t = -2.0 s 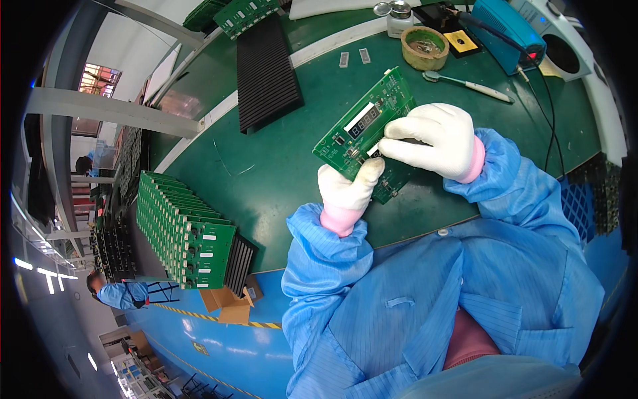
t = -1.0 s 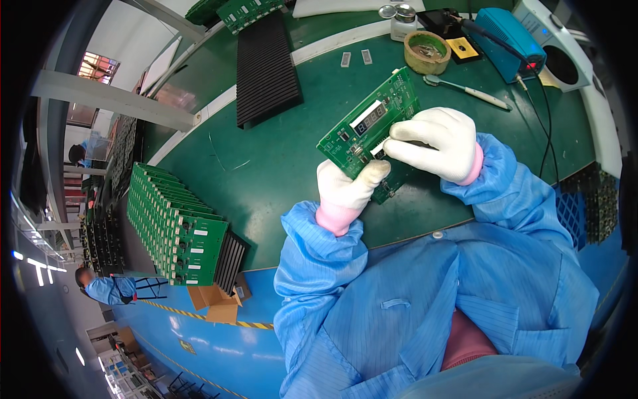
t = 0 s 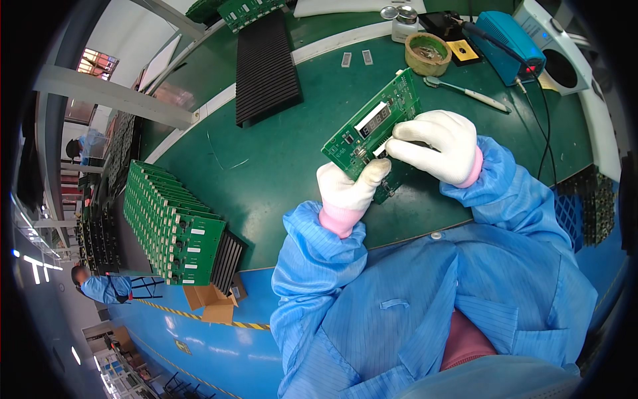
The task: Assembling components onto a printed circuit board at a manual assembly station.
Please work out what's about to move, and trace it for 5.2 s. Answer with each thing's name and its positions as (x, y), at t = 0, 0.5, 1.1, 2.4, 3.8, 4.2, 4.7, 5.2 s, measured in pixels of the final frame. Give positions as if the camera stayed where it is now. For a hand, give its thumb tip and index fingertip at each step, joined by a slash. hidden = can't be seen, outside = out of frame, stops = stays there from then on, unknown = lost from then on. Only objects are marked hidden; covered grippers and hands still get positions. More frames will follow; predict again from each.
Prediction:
green circuit board panel: (380, 138) (379, 137) (381, 141) (387, 140) (386, 164) (385, 158) stops
four-digit LED display module: (384, 150) (382, 149) (387, 148) (389, 150) (374, 137) (370, 130) stops
left hand: (388, 163)/(376, 148) (387, 162)/(374, 147) (384, 166)/(376, 144) (386, 166)/(375, 145) (360, 141)/(368, 138) (354, 133)/(365, 131) stops
right hand: (404, 151)/(393, 144) (403, 148)/(393, 143) (402, 152)/(400, 125) (398, 148)/(389, 101) (388, 132)/(375, 130) (383, 123)/(375, 130) (379, 120)/(372, 133) (375, 126)/(369, 139)

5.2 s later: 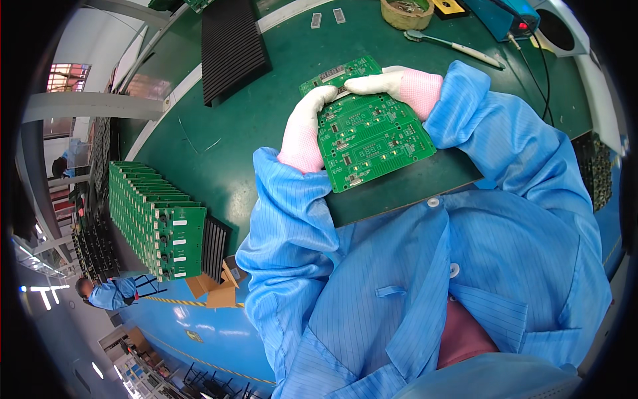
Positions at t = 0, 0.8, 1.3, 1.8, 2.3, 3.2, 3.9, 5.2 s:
green circuit board panel: (364, 119) (364, 120) (367, 119) (368, 121) (371, 135) (372, 123) stops
four-digit LED display module: (341, 91) (343, 90) (349, 89) (353, 98) (348, 102) (354, 92) (347, 93) (349, 94)
left hand: (325, 93)/(338, 91) (328, 93)/(340, 92) (330, 95)/(341, 92) (334, 99)/(344, 95) (331, 98)/(350, 96) (337, 95)/(350, 88) stops
right hand: (351, 86)/(346, 101) (353, 82)/(348, 99) (363, 80)/(360, 82) (366, 99)/(355, 86) (365, 104)/(356, 95) (373, 88)/(364, 75) (366, 92)/(356, 83) (371, 93)/(359, 87)

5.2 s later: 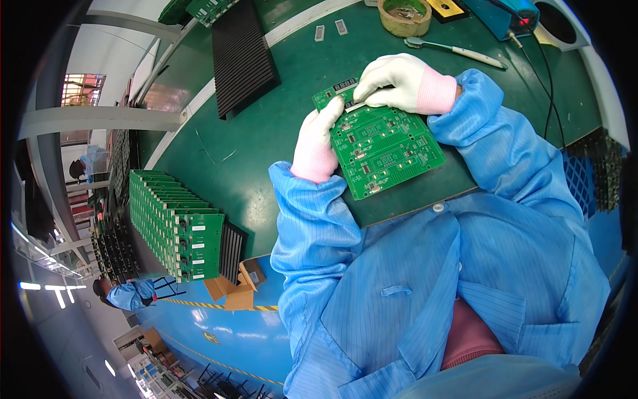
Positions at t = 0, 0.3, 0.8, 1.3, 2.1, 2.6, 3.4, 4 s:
four-digit LED display module: (354, 104) (355, 105) (358, 105) (358, 86) (358, 96) stops
left hand: (338, 104)/(353, 100) (339, 105)/(353, 103) (340, 101)/(348, 99) (338, 106)/(327, 93) (350, 116)/(344, 96) stops
right hand: (375, 102)/(363, 96) (374, 102)/(362, 96) (374, 106)/(360, 97) (366, 94)/(355, 86) (376, 99)/(363, 90) (374, 104)/(360, 87) (372, 104)/(361, 84) (373, 100)/(356, 83)

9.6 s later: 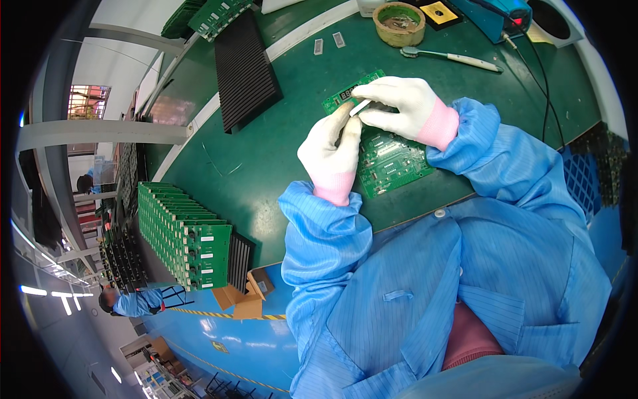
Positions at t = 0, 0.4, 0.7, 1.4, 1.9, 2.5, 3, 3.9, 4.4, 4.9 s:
green circuit board panel: (380, 135) (380, 135) (380, 135) (380, 135) (375, 145) (379, 151) stops
four-digit LED display module: (361, 106) (361, 106) (361, 106) (373, 102) (365, 115) (359, 123) stops
left hand: (355, 124)/(345, 108) (355, 124)/(346, 108) (355, 124)/(345, 108) (336, 136)/(322, 118) (346, 137)/(356, 124) (337, 136)/(353, 130) (338, 137)/(356, 129) (337, 135)/(353, 129) (339, 135)/(355, 127) (346, 126)/(358, 129)
right hand: (369, 115)/(357, 93) (367, 116)/(357, 92) (368, 114)/(356, 93) (389, 106)/(377, 98) (384, 118)/(371, 107) (380, 121)/(369, 118) stops

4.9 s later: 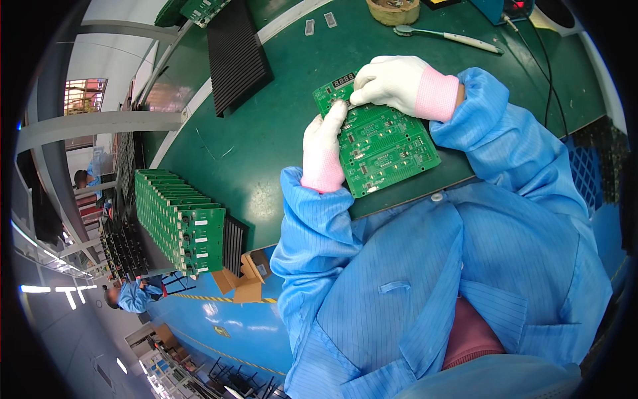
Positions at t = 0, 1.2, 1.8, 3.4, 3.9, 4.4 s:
green circuit board panel: (374, 131) (369, 144) (385, 119) (361, 66) stops
four-digit LED display module: (354, 103) (353, 123) (369, 95) (361, 60) stops
dark metal tweezers: hidden hidden hidden (178, 58) (160, 77) hidden
left hand: (337, 106)/(350, 108) (343, 129)/(340, 117) (365, 109)/(352, 93) (201, 54)/(190, 59) (170, 62)/(170, 73) (179, 78)/(176, 74)
right hand: (373, 97)/(356, 98) (371, 73)/(359, 43) (376, 80)/(362, 75) (561, 200)/(561, 185) unknown

